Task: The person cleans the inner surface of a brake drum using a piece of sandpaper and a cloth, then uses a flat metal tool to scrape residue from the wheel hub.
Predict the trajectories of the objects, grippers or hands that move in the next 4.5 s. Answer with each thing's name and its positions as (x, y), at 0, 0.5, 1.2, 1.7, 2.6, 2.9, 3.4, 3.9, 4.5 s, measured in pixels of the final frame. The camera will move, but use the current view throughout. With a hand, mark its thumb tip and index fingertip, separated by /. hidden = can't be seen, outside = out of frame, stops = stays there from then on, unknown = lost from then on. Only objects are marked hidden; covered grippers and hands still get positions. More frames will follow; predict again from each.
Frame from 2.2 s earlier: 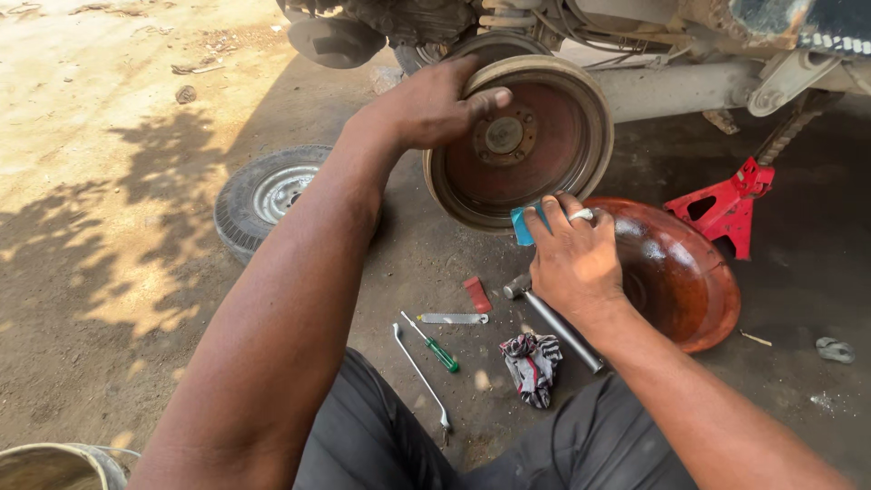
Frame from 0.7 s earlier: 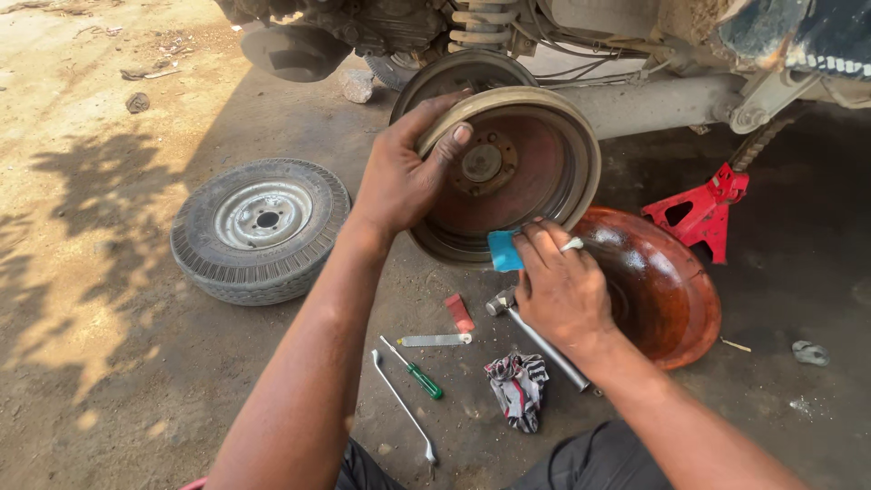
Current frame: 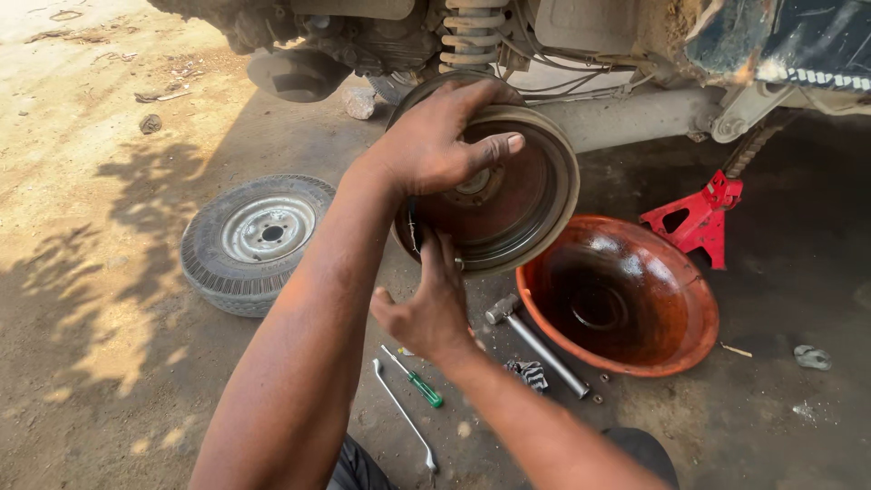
blue-backed sandpaper piece: (414, 234) (426, 252) (413, 243) (404, 236) (418, 248) (421, 257) (414, 247) (477, 272) (417, 249)
left hand: (517, 142)/(511, 92) (487, 142)/(496, 91) (461, 136)/(466, 98) (462, 117)/(468, 85) (422, 152)/(421, 109) (415, 207)/(395, 157) (474, 111)/(476, 91) (447, 128)/(450, 94) (399, 183)/(401, 148)
right hand: (388, 292)/(427, 228) (433, 312)/(447, 242) (381, 298)/(428, 230) (389, 306)/(421, 234) (423, 310)/(441, 241) (412, 306)/(435, 238) (421, 316)/(435, 237) (498, 305)/(483, 243) (435, 307)/(447, 233)

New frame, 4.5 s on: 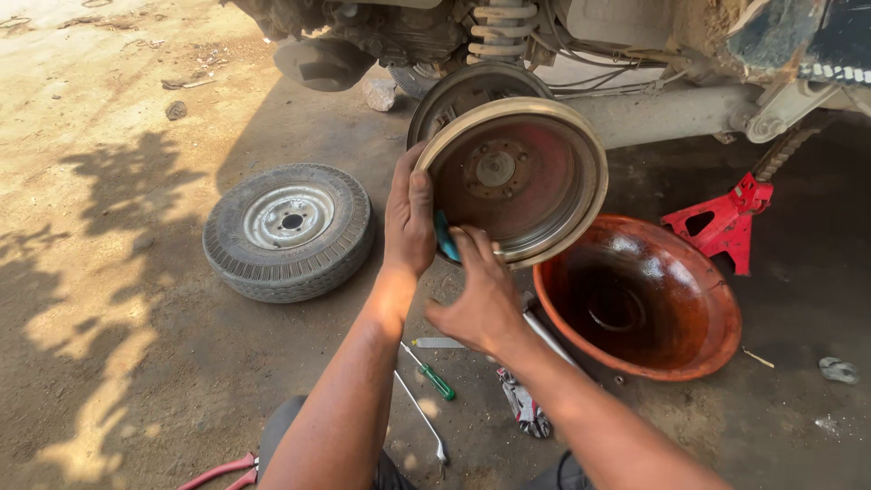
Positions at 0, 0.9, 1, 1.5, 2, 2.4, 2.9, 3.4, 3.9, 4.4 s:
blue-backed sandpaper piece: (446, 238) (456, 249) (506, 263) (479, 255) (458, 388) (485, 423) stops
striped patterned cloth: (525, 406) (525, 406) (525, 406) (525, 406) (525, 406) (534, 334) (482, 209) (479, 206) (518, 208) (500, 379)
left hand: (429, 174)/(432, 141) (465, 119)/(457, 64) (465, 124)/(459, 70) (480, 128)/(486, 87) (459, 129)/(467, 101) (454, 124)/(449, 84) (454, 131)/(464, 102) (456, 131)/(451, 97) (438, 133)/(435, 101) (428, 140)/(427, 104)
right hand: (457, 299)/(472, 227) (468, 309)/(471, 244) (523, 297)/(515, 238) (485, 302)/(498, 245) (467, 402)/(455, 373) (557, 335)/(554, 319) (498, 251)/(474, 228) (518, 196)/(517, 182) (552, 235)/(554, 196) (519, 366)/(501, 353)

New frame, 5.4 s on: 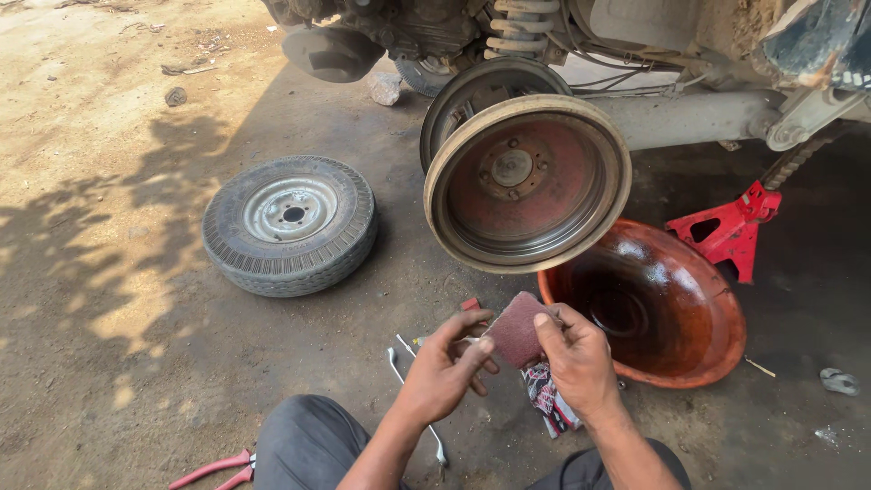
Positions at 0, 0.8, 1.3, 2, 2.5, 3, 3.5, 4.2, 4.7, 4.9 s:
rusty brake drum: (527, 184) (539, 187) (540, 181) (540, 184) (536, 195) (537, 185) (538, 183) (542, 184) stops
blue-backed sandpaper piece: (517, 331) (470, 234) (471, 235) (495, 258) (471, 249) (490, 259) (556, 248) (492, 256) (564, 253) (483, 241)
left hand: (487, 346)/(489, 329) (534, 128)/(527, 95) (511, 129)/(504, 99) (515, 137)/(501, 105) (506, 145)/(500, 116) (470, 151)/(455, 114) (508, 123)/(485, 75) (539, 95)/(528, 95) (516, 121)/(511, 104) (507, 118)/(510, 97)
right hand: (541, 321)/(527, 324) (473, 250)/(468, 230) (474, 250)/(471, 230) (489, 285)/(502, 233) (458, 293)/(481, 234) (487, 289)/(490, 241) (544, 285)/(534, 241) (478, 291)/(486, 240) (537, 293)/(533, 242) (448, 286)/(485, 231)

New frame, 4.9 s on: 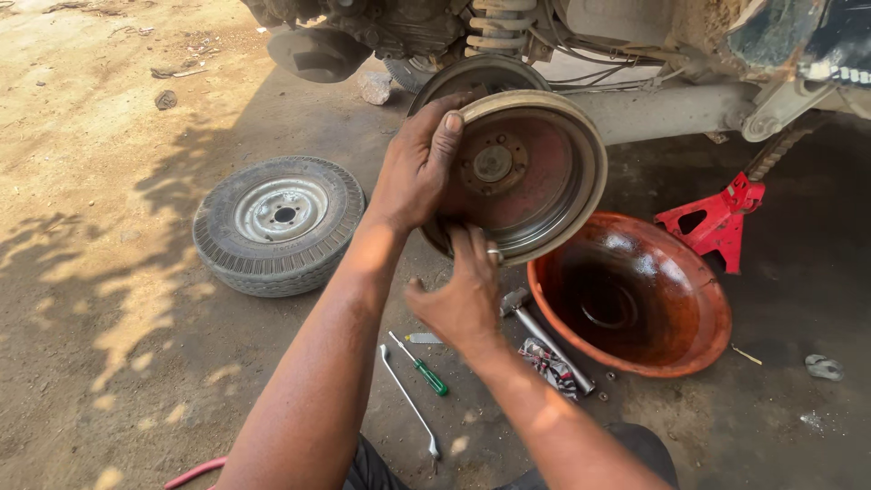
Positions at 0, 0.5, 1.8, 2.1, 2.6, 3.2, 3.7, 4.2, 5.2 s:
blue-backed sandpaper piece: (448, 238) (460, 254) (535, 243) (463, 259) (504, 257) (449, 247) (446, 249) (501, 255) (460, 250)
left hand: (456, 116)/(463, 95) (515, 90)/(514, 83) (462, 130)/(472, 95) (434, 149)/(441, 115) (503, 125)/(497, 86) (450, 151)/(445, 115) (496, 113)/(490, 76) (467, 121)/(471, 90) (476, 129)/(471, 76)
right hand: (419, 284)/(453, 228) (447, 287)/(456, 237) (524, 291)/(509, 238) (465, 306)/(467, 242) (497, 300)/(496, 242) (423, 296)/(454, 233) (427, 291)/(446, 234) (500, 297)/(496, 237) (455, 279)/(471, 236)

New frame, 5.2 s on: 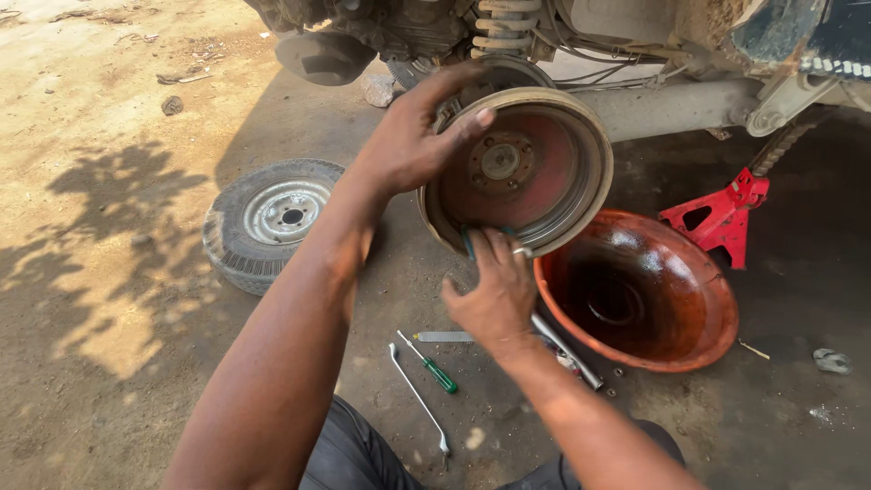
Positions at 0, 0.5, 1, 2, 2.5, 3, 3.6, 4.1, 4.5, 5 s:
blue-backed sandpaper piece: (470, 244) (455, 231) (510, 251) (481, 250) (467, 249) (537, 237) (457, 239) (472, 248) (463, 248) (529, 249)
left hand: (488, 122)/(482, 70) (496, 119)/(492, 84) (471, 121)/(475, 100) (522, 86)/(518, 79) (490, 102)/(497, 82) (478, 110)/(486, 88) (474, 117)/(480, 87) (449, 130)/(420, 77) (530, 96)/(523, 79) (497, 96)/(500, 77)
right hand: (465, 273)/(481, 230) (439, 282)/(465, 222) (511, 287)/(510, 229) (432, 295)/(471, 224) (462, 307)/(476, 236) (525, 286)/(521, 228) (430, 284)/(459, 229) (469, 292)/(478, 233) (467, 298)/(473, 237) (532, 278)/(528, 225)

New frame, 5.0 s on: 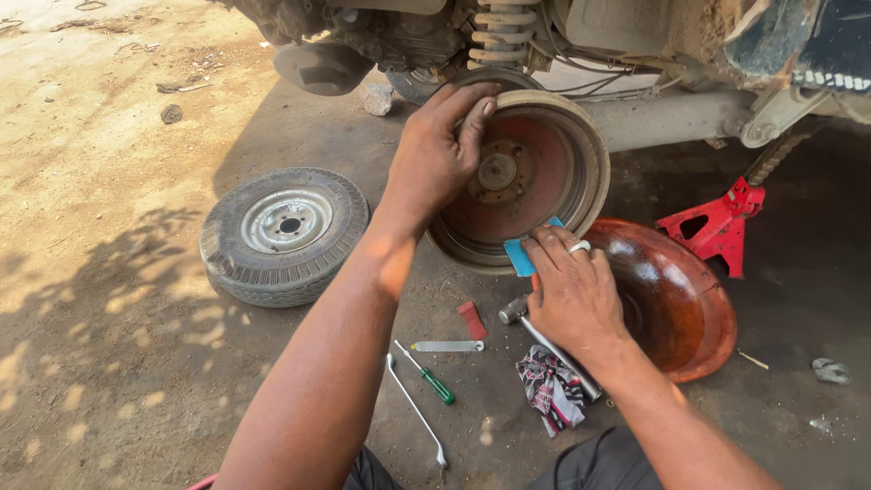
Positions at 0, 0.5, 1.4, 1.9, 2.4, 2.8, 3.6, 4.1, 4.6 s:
blue-backed sandpaper piece: (527, 250) (464, 245) (455, 233) (461, 241) (503, 250) (511, 240) (466, 247) (513, 252) (508, 247)
left hand: (493, 97)/(496, 79) (478, 99)/(491, 75) (460, 114)/(476, 88) (455, 116)/(473, 94) (461, 103)/(475, 83) (408, 135)/(409, 99) (473, 93)/(494, 81) (442, 109)/(467, 95) (491, 95)/(493, 69)
right hand: (530, 279)/(526, 226) (449, 295)/(473, 235) (454, 283)/(467, 225) (462, 286)/(475, 221) (523, 290)/(514, 229) (529, 284)/(524, 223) (473, 314)/(483, 240) (527, 291)/(513, 230) (509, 289)/(519, 229)

